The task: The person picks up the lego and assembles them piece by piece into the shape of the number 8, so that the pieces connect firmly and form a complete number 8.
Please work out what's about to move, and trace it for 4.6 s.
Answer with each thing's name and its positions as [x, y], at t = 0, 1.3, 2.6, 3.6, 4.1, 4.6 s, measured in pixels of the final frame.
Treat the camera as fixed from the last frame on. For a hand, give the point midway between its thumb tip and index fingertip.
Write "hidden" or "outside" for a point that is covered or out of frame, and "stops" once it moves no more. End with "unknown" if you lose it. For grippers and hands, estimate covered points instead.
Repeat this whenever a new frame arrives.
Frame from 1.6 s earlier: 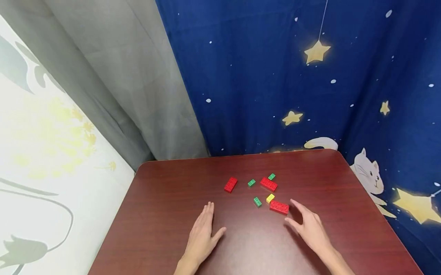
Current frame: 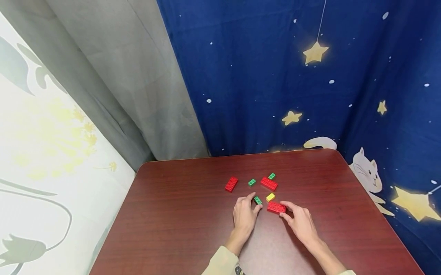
red lego brick: [277, 208] [252, 214] stops
small green lego brick: [258, 200] [240, 207] [243, 211] stops
left hand: [255, 200] [238, 208] [241, 212] stops
right hand: [278, 209] [252, 214] stops

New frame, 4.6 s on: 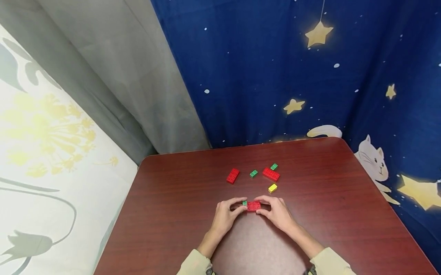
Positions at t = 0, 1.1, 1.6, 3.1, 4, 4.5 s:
red lego brick: [253, 206] [253, 207] [253, 207] [252, 193] stops
small green lego brick: [245, 203] [244, 204] [244, 204] [245, 190] stops
small yellow lego brick: [272, 187] [272, 188] [272, 188] [258, 187] stops
left hand: [243, 205] [243, 205] [243, 206] [243, 191] stops
right hand: [251, 207] [266, 190] [269, 188] [254, 188] [252, 190] [250, 189]

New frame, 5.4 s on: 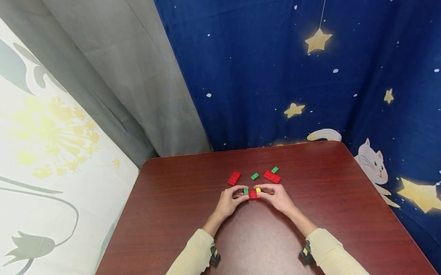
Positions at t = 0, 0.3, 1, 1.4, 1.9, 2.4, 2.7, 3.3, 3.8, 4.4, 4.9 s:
red lego brick: [234, 178] [234, 178] [234, 178] [234, 178] [234, 178] [234, 178] [234, 178] [235, 179] [239, 179] [247, 182] [251, 187]
left hand: [245, 193] [244, 193] [245, 193] [244, 191] [231, 177] [228, 178] [229, 180] [229, 181] [231, 181] [239, 183] [242, 188]

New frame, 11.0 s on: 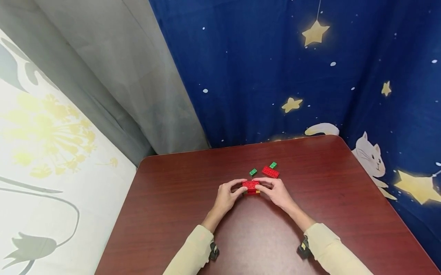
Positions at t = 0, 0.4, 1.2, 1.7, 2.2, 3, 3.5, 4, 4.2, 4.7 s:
right hand: [251, 184] [251, 185] [250, 185] [250, 185] [250, 186] [251, 183] [272, 160] [271, 162] stops

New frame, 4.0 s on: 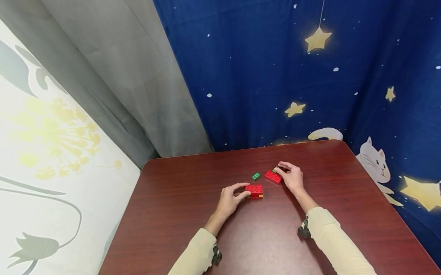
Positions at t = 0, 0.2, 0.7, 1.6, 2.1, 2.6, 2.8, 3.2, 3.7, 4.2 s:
small green lego brick: [275, 170] [277, 168] [277, 168] [280, 165] [272, 167] [264, 181] [263, 184] stops
right hand: [274, 166] [273, 167] [273, 168] [277, 164] [268, 167] [260, 181] [258, 184] [256, 186] stops

